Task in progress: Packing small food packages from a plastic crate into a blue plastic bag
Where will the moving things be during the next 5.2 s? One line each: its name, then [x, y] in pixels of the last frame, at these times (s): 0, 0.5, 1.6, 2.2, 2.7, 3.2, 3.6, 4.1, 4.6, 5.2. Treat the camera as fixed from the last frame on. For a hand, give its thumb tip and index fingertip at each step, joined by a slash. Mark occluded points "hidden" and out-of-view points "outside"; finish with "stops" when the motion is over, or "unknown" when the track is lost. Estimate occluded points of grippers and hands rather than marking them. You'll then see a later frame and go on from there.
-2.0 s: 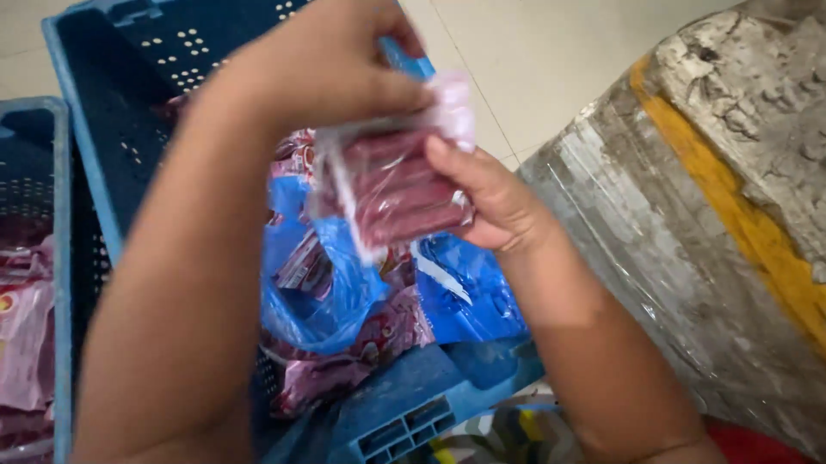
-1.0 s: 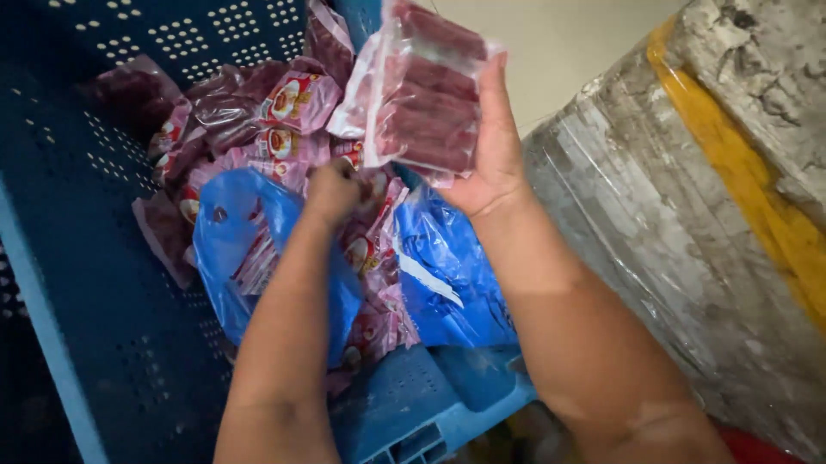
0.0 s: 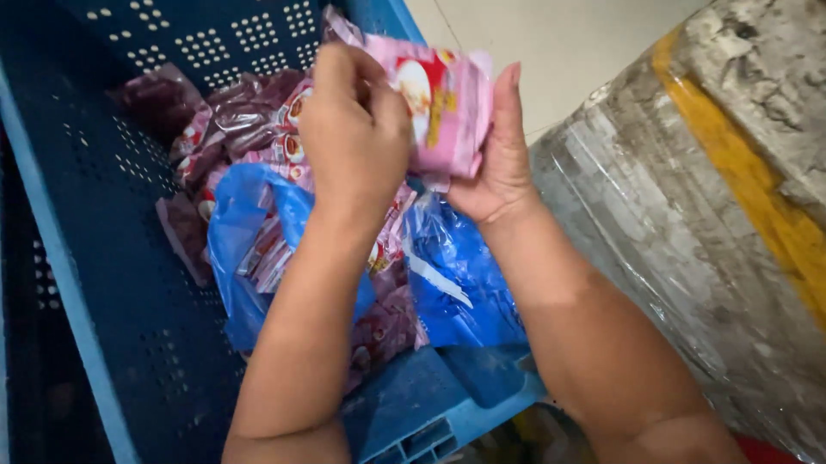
stack of pink sausage packages: [445, 116] [439, 102] [437, 111] [441, 99] [428, 113] [420, 145] [427, 101] [439, 93] [444, 88] [382, 145]
pink sausage package: [426, 110] [472, 102] [462, 108] [460, 100] [437, 116] hidden hidden hidden hidden hidden
pink sausage package: hidden hidden hidden [367, 191] [265, 83] [416, 149] [474, 111] [473, 95] [470, 87] hidden
pink sausage package: hidden hidden hidden hidden hidden hidden [367, 176] [371, 170] [298, 59] [382, 155]
left hand: [379, 96]/[378, 86] [363, 145]/[367, 142] [401, 223]/[386, 229] [362, 164]/[360, 172] [187, 53]/[172, 52] [378, 87]/[377, 86] [338, 94]/[336, 102] [393, 190]/[379, 182] [269, 63]/[275, 59] [360, 120]/[340, 82]
right hand: [509, 69]/[424, 64] [494, 83]/[461, 69] [508, 74]/[456, 60] [513, 76]/[452, 60] [515, 78]/[439, 75] [430, 110]/[398, 113] [494, 68]/[443, 52] [534, 73]/[455, 44] [521, 48]/[462, 47] [424, 120]/[395, 119]

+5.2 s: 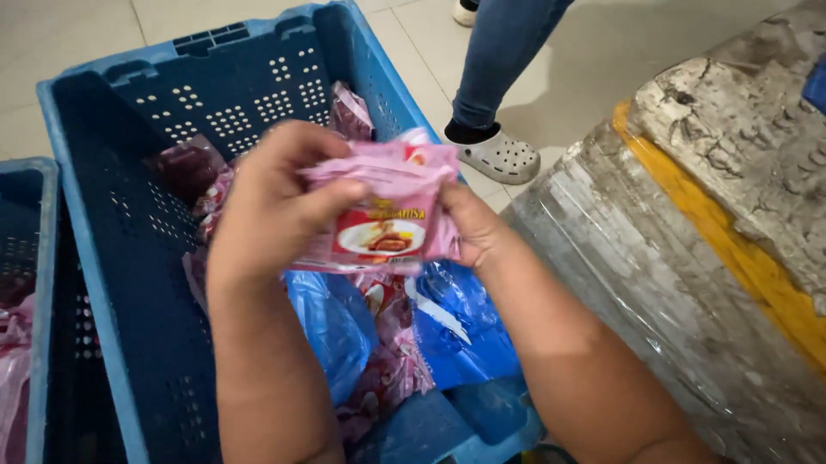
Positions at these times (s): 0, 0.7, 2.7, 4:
stack of pink sausage packages: [381, 206] [387, 187] [396, 209] [291, 280]
blue plastic bag: [329, 325] [329, 325] [329, 325] [347, 340]
pink sausage package: [381, 217] [392, 183] hidden hidden
left hand: [360, 188]/[344, 159] [352, 155]/[339, 144] [397, 186]/[310, 122] [299, 299]/[269, 241]
right hand: [418, 182]/[393, 181] [407, 172]/[385, 178] [446, 156]/[377, 149] [397, 304]/[395, 269]

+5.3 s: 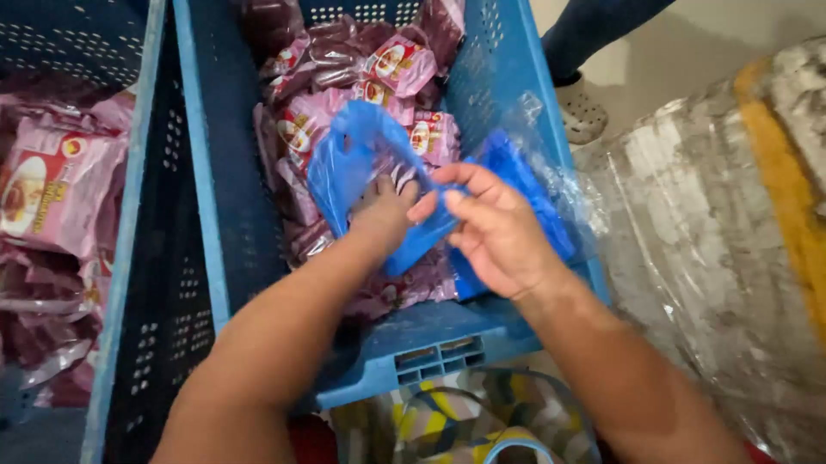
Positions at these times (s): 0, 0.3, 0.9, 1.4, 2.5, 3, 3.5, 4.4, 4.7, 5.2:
stack of pink sausage packages: [394, 178] [346, 167] hidden hidden hidden hidden hidden hidden hidden hidden
blue plastic bag: [374, 183] [347, 168] [341, 173] [416, 173] stops
stack of pink sausage packages: hidden hidden hidden [419, 46] [489, 61] [501, 44] [514, 41] [511, 35] [514, 33] [521, 29]
pink sausage package: hidden hidden hidden hidden [373, 112] [373, 108] [498, 37] [531, 27] [537, 22] hidden
pink sausage package: hidden hidden hidden hidden hidden hidden hidden [378, 110] outside [521, 33]
left hand: [410, 203]/[412, 170] [405, 185]/[387, 157] [374, 248]/[362, 198] [413, 61]/[415, 43] [412, 59]/[410, 60] [354, 103]/[355, 89] outside [367, 75]/[361, 74] outside [389, 13]/[382, 27]
right hand: [445, 196]/[433, 172] [451, 195]/[437, 171] [509, 42]/[501, 31] [492, 61]/[487, 52] [500, 53]/[487, 47] [552, 12]/[498, 13] [579, 5]/[506, 4] [549, 16]/[520, 14] outside [550, 13]/[521, 15]

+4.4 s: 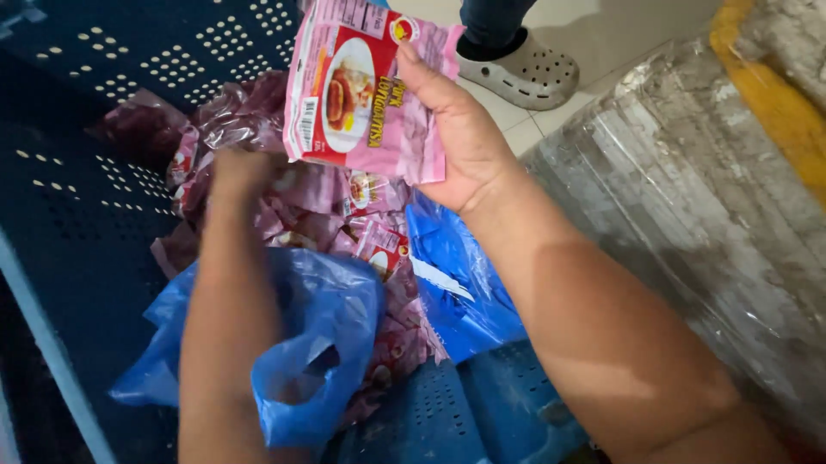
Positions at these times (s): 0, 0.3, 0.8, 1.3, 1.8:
pink sausage package: [297, 183] [184, 64] [369, 97] [379, 89] [375, 87]
pink sausage package: hidden [290, 190] [290, 190] [295, 178] [152, 39]
left hand: [267, 154]/[262, 152] [135, 52]/[94, 52] [248, 89]/[252, 103] [309, 176]/[281, 182] [110, 32]/[114, 57]
right hand: [400, 56]/[371, 57] [429, 31]/[344, 47] [387, 68]/[366, 68] [432, 25]/[376, 34] [464, 17]/[355, 32]

